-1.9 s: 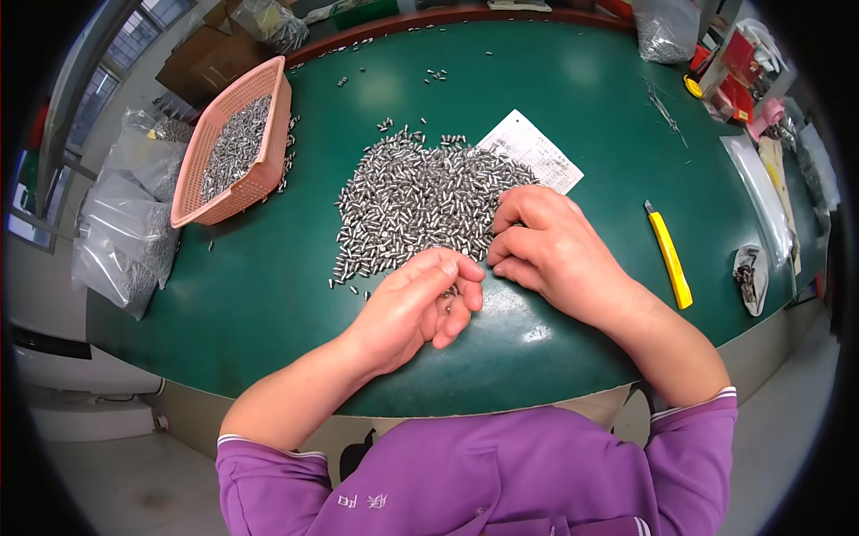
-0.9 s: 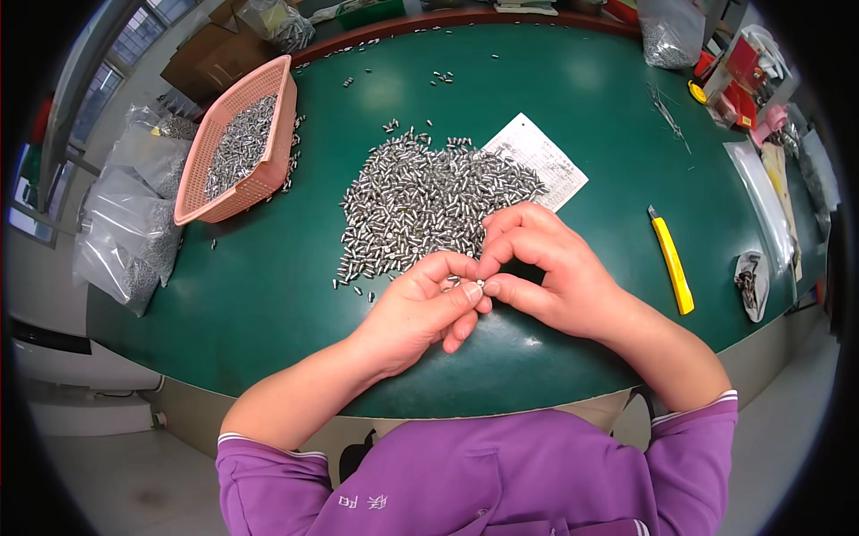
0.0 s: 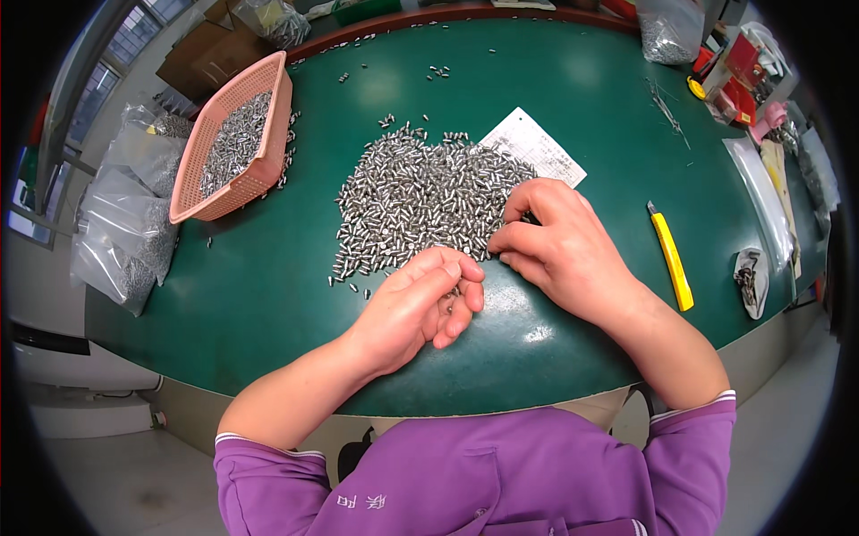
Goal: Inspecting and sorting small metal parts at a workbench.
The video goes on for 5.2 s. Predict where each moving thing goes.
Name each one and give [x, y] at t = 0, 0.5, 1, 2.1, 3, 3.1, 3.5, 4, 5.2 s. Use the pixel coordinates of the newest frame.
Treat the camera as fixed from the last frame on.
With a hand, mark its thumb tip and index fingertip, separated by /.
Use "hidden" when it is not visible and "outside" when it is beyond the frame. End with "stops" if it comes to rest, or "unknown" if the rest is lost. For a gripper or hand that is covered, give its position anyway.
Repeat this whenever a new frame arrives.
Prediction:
handful of small metal parts: [451, 295] [450, 304] [449, 283] [445, 307] [446, 301] [443, 295] [448, 301] [443, 276] [447, 296]
left hand: [452, 259]/[477, 274] [460, 268]/[478, 277] [469, 277]/[481, 283] [463, 275]/[477, 277] [455, 263]/[473, 270] [465, 271]/[475, 273] [457, 264]/[475, 274] [468, 276]/[478, 266] [464, 275]/[477, 274]
right hand: [514, 261]/[514, 250] [514, 265]/[517, 250] [502, 270]/[501, 252] [508, 266]/[503, 255] [500, 265]/[500, 256] [497, 267]/[498, 257] [495, 270]/[495, 255] [491, 273]/[493, 258] [505, 262]/[506, 249]

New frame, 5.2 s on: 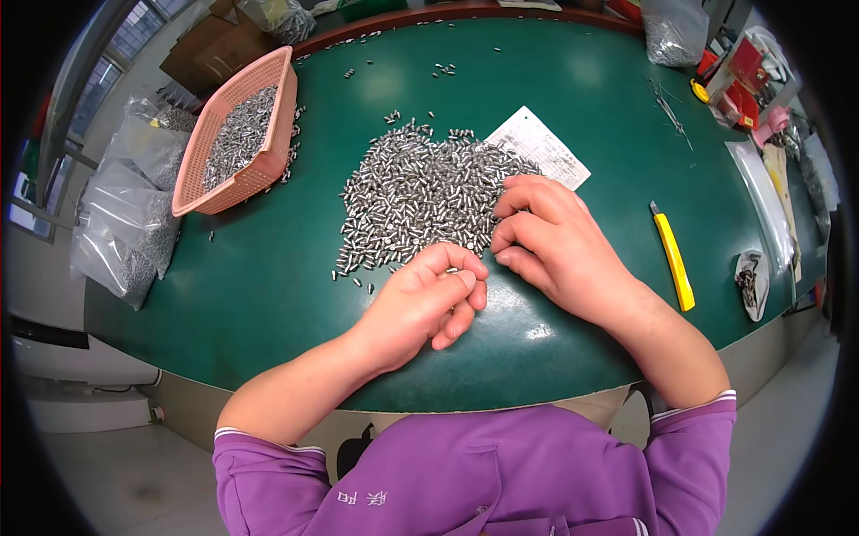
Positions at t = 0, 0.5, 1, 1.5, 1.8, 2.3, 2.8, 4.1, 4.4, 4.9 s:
handful of small metal parts: [451, 292] [459, 295] [453, 272] [459, 293] [461, 291] [454, 273] [459, 296] [461, 300] [465, 295] [459, 277]
left hand: [469, 271]/[482, 270] [461, 260]/[483, 275] [473, 271]/[484, 270] [462, 260]/[482, 268] [458, 255]/[486, 271] [478, 275]/[484, 266] [466, 263]/[482, 271] [470, 267]/[487, 276] [470, 267]/[486, 276] [479, 278]/[485, 281]
right hand: [509, 259]/[510, 245] [526, 238]/[528, 226] [506, 264]/[508, 251] [524, 237]/[525, 225] [524, 246]/[526, 231] [496, 274]/[495, 259] [544, 228]/[547, 213] [527, 237]/[524, 224] [526, 244]/[526, 233] [500, 271]/[495, 259]

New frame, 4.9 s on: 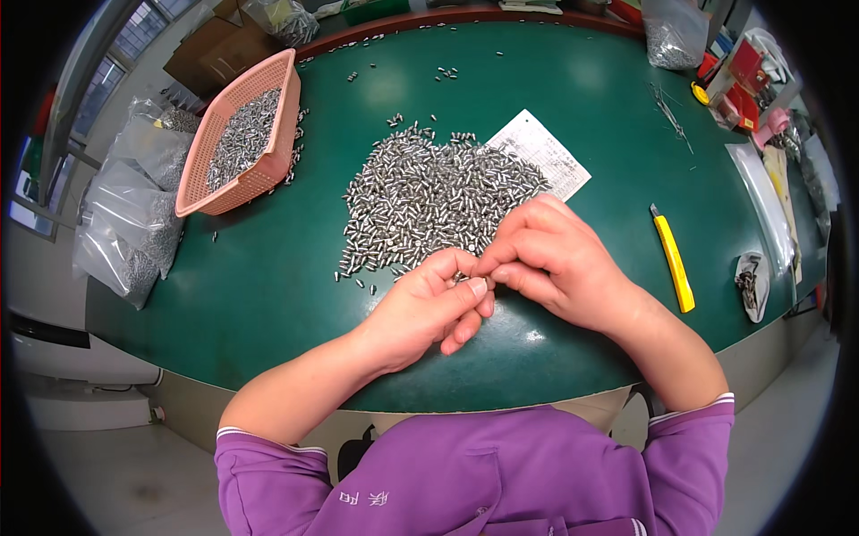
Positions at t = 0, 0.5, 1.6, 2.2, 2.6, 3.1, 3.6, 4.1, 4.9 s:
handful of small metal parts: [460, 279] [466, 294] [468, 291] [456, 276] [465, 294] [461, 299] [455, 274] [465, 294] [466, 287]
left hand: [480, 280]/[486, 282] [466, 264]/[487, 278] [465, 266]/[488, 275] [481, 276]/[488, 270] [466, 264]/[484, 275] [473, 272]/[486, 275] [475, 272]/[484, 270] [469, 268]/[486, 273] [462, 258]/[485, 269]
right hand: [501, 273]/[495, 261] [538, 235]/[538, 225] [527, 244]/[527, 231] [497, 276]/[497, 263] [524, 238]/[520, 226] [517, 249]/[518, 239] [505, 260]/[502, 245] [521, 244]/[516, 231] [513, 257]/[516, 242]

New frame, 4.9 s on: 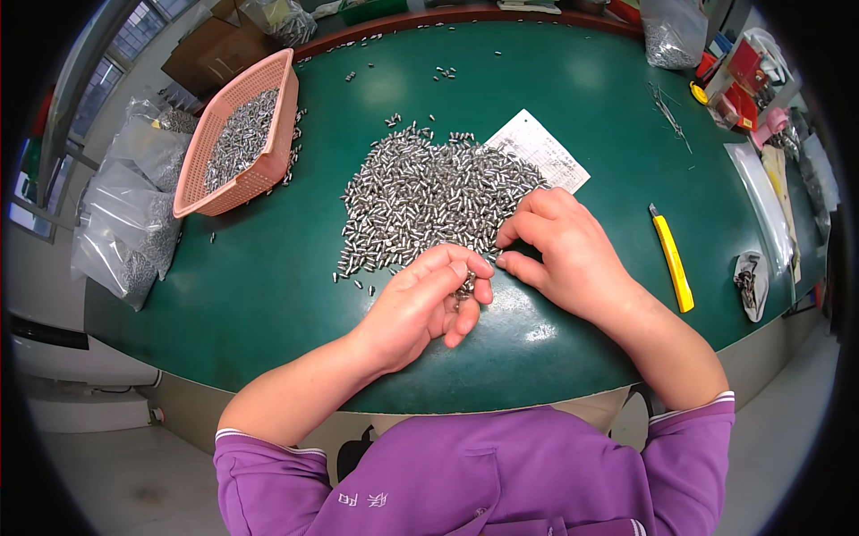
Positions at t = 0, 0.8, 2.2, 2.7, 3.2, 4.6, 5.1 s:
left hand: [460, 259]/[484, 270] [468, 267]/[483, 276] [468, 274]/[481, 274] [467, 276]/[480, 274] [468, 278]/[481, 275] [467, 263]/[483, 278] [466, 261]/[482, 278]
right hand: [512, 258]/[515, 243] [506, 258]/[504, 246] [511, 261]/[509, 249] [529, 255]/[530, 245] [532, 257]/[526, 244] [518, 238]/[509, 229] [499, 274]/[496, 255]

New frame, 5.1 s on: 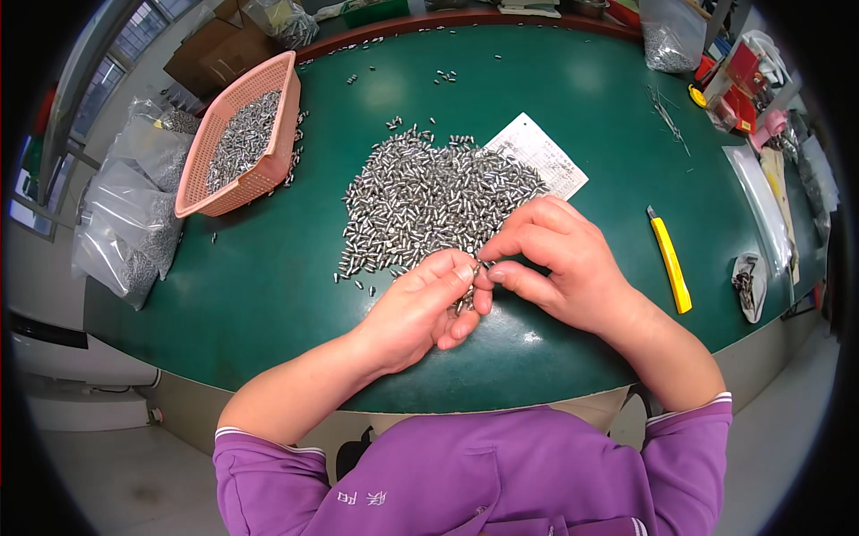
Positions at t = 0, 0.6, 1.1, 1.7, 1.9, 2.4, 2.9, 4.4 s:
handful of small metal parts: [463, 299] [460, 302] [459, 298] [454, 277] [459, 302] [460, 296] [454, 276] [459, 291]
right hand: [499, 274]/[496, 255] [504, 254]/[508, 245] [506, 257]/[493, 243] [494, 275]/[490, 262] [509, 244]/[510, 236] [520, 243]/[522, 233] [499, 267]/[502, 257] [509, 256]/[509, 246]

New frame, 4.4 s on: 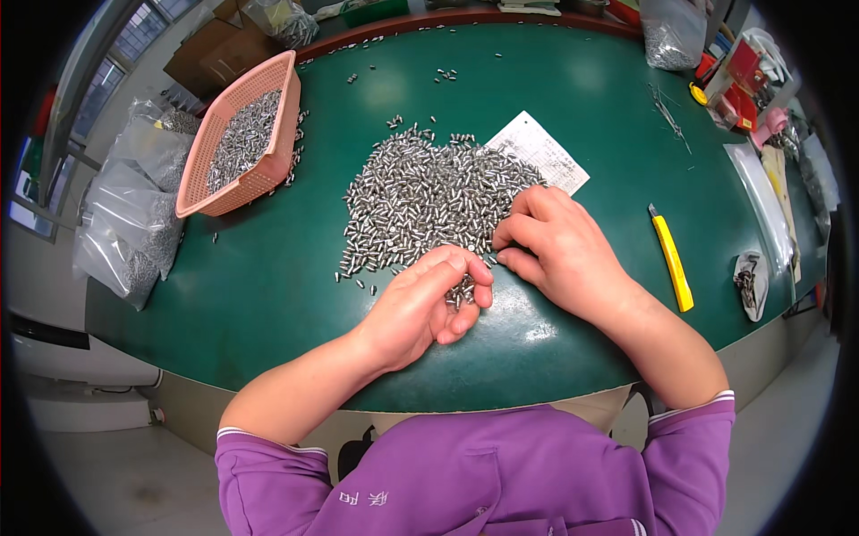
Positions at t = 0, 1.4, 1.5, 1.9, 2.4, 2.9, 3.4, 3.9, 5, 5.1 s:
handful of small metal parts: [460, 291] [453, 274] [453, 274] [449, 279] [455, 288] [455, 294] [456, 293] [453, 286] [449, 289] [447, 289]
left hand: [456, 253]/[484, 274] [477, 275]/[483, 265] [477, 275]/[483, 266] [446, 245]/[472, 256] [457, 251]/[475, 262] [467, 261]/[480, 268] [461, 255]/[478, 270] [455, 254]/[481, 263] [454, 254]/[473, 267] [451, 252]/[470, 270]
right hand: [511, 255]/[511, 245] [493, 274]/[492, 259] [492, 277]/[491, 260] [503, 268]/[500, 254] [506, 254]/[509, 244] [498, 265]/[497, 254] [530, 250]/[518, 240] [578, 252]/[567, 247] [519, 252]/[515, 241] [519, 257]/[510, 242]

